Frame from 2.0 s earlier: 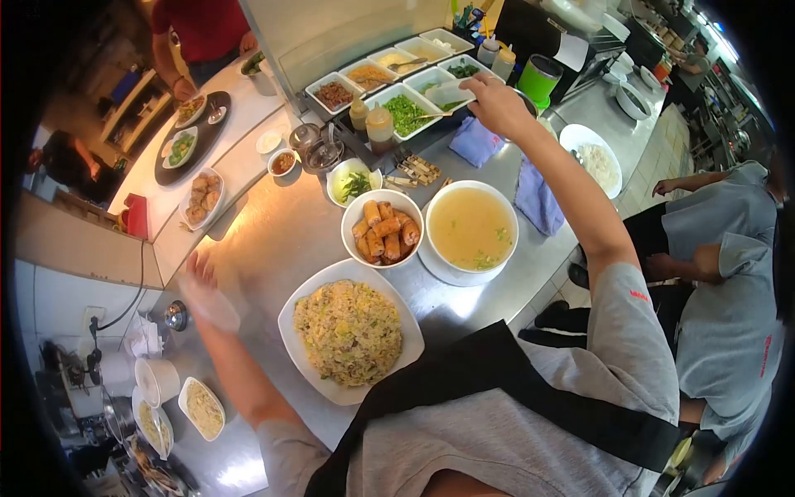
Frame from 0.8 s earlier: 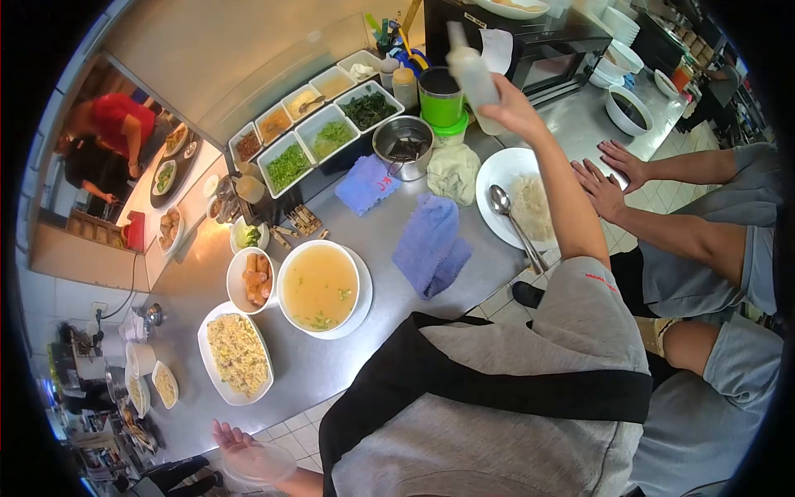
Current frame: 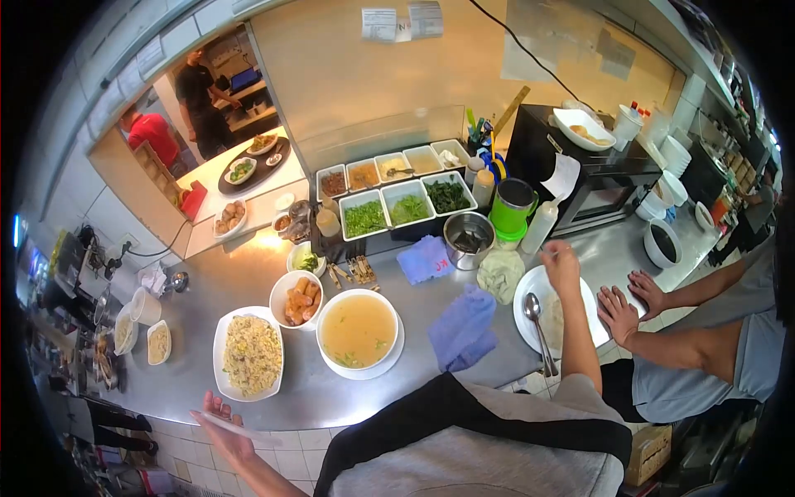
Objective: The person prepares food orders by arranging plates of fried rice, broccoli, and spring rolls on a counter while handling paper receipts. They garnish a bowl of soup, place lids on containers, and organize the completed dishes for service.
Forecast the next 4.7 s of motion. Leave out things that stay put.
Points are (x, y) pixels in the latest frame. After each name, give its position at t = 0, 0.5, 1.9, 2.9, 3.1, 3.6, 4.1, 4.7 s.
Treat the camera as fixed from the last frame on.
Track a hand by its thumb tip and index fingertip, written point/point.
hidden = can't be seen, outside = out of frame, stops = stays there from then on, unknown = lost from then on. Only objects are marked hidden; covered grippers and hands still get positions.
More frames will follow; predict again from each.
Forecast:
clear round plastic lid: (236, 429) (290, 406) (291, 430) (214, 412) (179, 423) (212, 431) (198, 434) (171, 436)
white paper receipt: (425, 20) (425, 20) (433, 27) (178, 336) (185, 371) (185, 371) (205, 421) (150, 395)
left hand: (191, 408)/(209, 390) (246, 363)/(262, 349) (262, 370)/(269, 363) (186, 363)/(190, 353) (163, 376)/(166, 369) (200, 391)/(205, 387) (181, 400)/(184, 395) (159, 397)/(165, 395)
right hand: (540, 255)/(549, 247) (441, 337)/(435, 322) (433, 23)/(436, 27) (189, 341)/(186, 337) (175, 339)/(173, 334) (206, 390)/(203, 385) (215, 411)/(215, 404) (160, 397)/(152, 380)

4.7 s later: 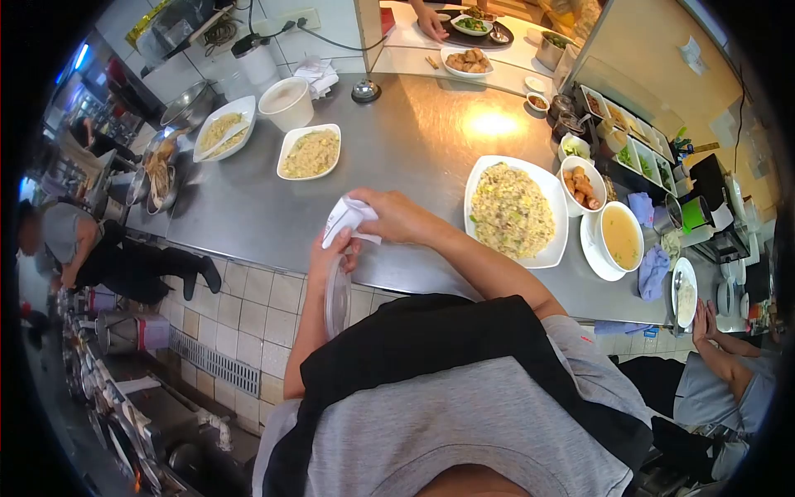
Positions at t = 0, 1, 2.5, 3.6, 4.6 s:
clear round plastic lid: (337, 298) (314, 240) (364, 161) (558, 150) (540, 169)
white paper tub of spring rolls: (580, 186) (580, 186) (580, 186) (580, 186) (523, 186)
large square plate of fried rice: (514, 211) (514, 211) (514, 211) (514, 211) (405, 200)
white paper receipt: (348, 220) (341, 184) (311, 61) hidden hidden
left hand: (344, 227)/(349, 226) (339, 180)/(354, 178) (320, 75)/(320, 64) (350, 162)/(360, 146) (345, 208)/(354, 196)
right hand: (363, 227)/(352, 196) (360, 159)/(356, 163) (388, 157)/(389, 145) (567, 173)/(568, 151) (514, 171)/(538, 140)

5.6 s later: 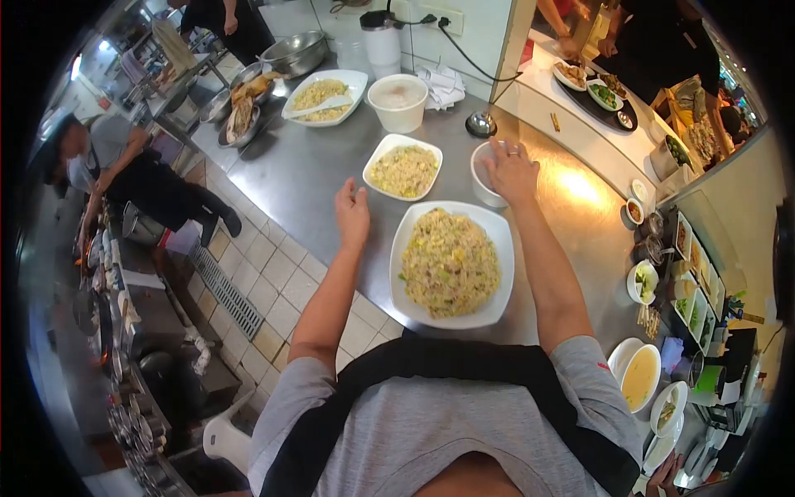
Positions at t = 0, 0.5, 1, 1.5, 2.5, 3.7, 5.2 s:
clear round plastic lid: (497, 166) (466, 135) (469, 139) (482, 153) (399, 71) (403, 70) (393, 68)
white paper tub of spring rolls: (496, 176) (465, 143) (467, 146) (480, 161) (399, 82) (406, 83) (396, 81)
left hand: (364, 191)/(356, 182) (464, 132)/(453, 107) (480, 142)/(466, 111) (462, 134)/(459, 119) (366, 96)/(353, 90) (350, 282)/(341, 279) (375, 80)/(372, 81)
right hand: (488, 159)/(498, 141) (492, 120)/(492, 118) (495, 127)/(489, 134) (507, 151)/(499, 159) (550, 276)/(565, 262) (756, 202)/(761, 196) (461, 98)/(459, 89)

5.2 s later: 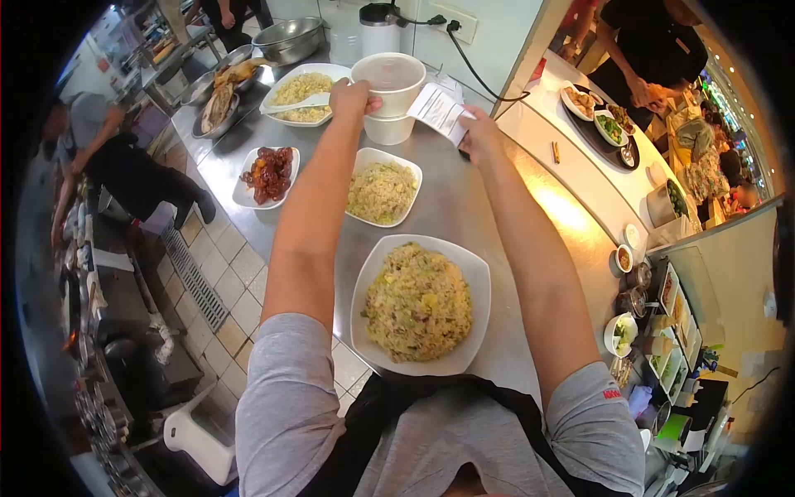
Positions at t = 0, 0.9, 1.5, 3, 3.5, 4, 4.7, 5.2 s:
clear round plastic lid: (388, 72) (397, 77) (530, 105) (560, 95) stops
white paper tub of spring rolls: (389, 87) (395, 89) (522, 116) (552, 105) stops
white lidded paper tub: (389, 125) (393, 128) (504, 150) (532, 127) stops
white soup bowl on a saucer: (603, 425) (603, 425) (603, 425) (600, 427) (598, 430) (583, 417) (577, 401) (577, 401)
chrome service bell: hidden (490, 152) (556, 197) (590, 342) stops
white paper receipt: (441, 113) (434, 113) (543, 150) hidden hidden (592, 127) (592, 127) hidden
left hand: (365, 83)/(362, 83) (366, 109)/(369, 110) (494, 128)/(494, 125) (576, 431)/(572, 416) (583, 433)/(580, 414) (565, 423)/(552, 392) (529, 371)/(530, 355) (539, 365)/(539, 356)
right hand: (460, 117)/(459, 106) (488, 151)/(492, 141) (560, 183)/(566, 184) (599, 467)/(601, 458) (619, 443)/(616, 429) (609, 429)/(605, 414) unknown

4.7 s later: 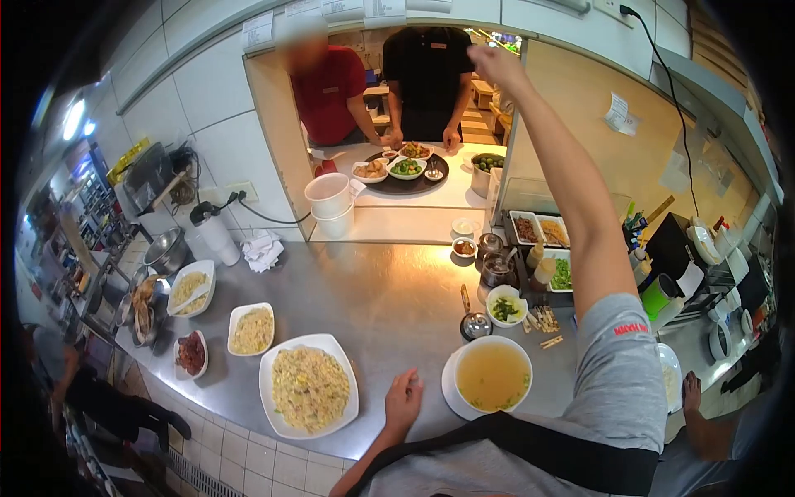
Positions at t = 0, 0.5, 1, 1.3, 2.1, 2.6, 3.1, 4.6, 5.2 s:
green mug with black lid: (658, 296) (658, 296) (658, 296) (658, 296) (686, 332) (679, 333) stops
white paper receipt: (429, 6) (425, 90) (547, 351) (567, 373) (600, 361) (604, 355) (601, 353) (638, 356) (622, 275)
left hand: (420, 384)/(414, 372) (416, 373)/(416, 367) (529, 362)/(527, 351) (556, 383)/(552, 373) (591, 367)/(587, 356) (595, 364)/(595, 354) (592, 362)/(592, 353) (630, 362)/(635, 354) (603, 337)/(600, 325)
right hand: (471, 55)/(471, 57) (441, 87)/(435, 94) (624, 267)/(620, 261) (667, 262)/(666, 258) (695, 332)/(697, 305) (689, 320)/(693, 309) (647, 275)/(647, 281) (646, 348)/(644, 343) (623, 259)/(623, 256)

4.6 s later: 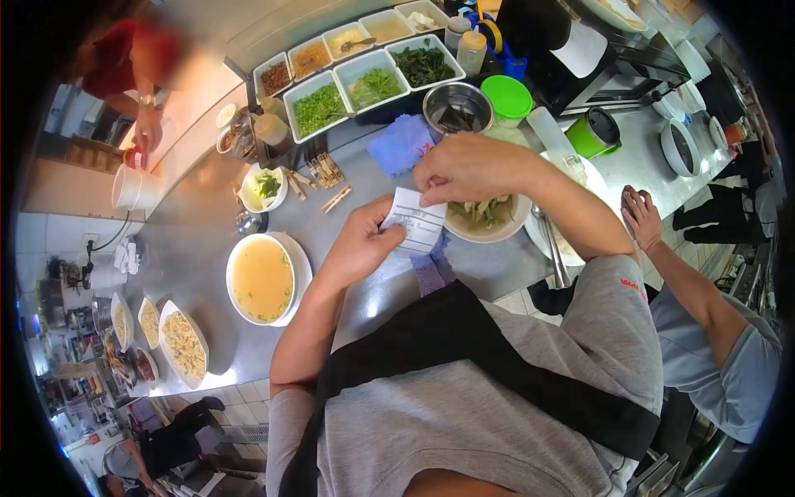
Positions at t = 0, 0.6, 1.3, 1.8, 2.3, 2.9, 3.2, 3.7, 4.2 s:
white paper receipt: (415, 220) (314, 102) hidden hidden hidden hidden hidden hidden hidden
left hand: (403, 232)/(421, 212) (310, 216)/(308, 194) (259, 271)/(258, 258) (266, 278)/(263, 267) (267, 340)/(265, 325) (246, 438)/(261, 437) (239, 454)/(248, 451) (218, 437)/(225, 434) (166, 402)/(158, 389)
right hand: (431, 202)/(438, 186) (295, 77)/(299, 69) unknown

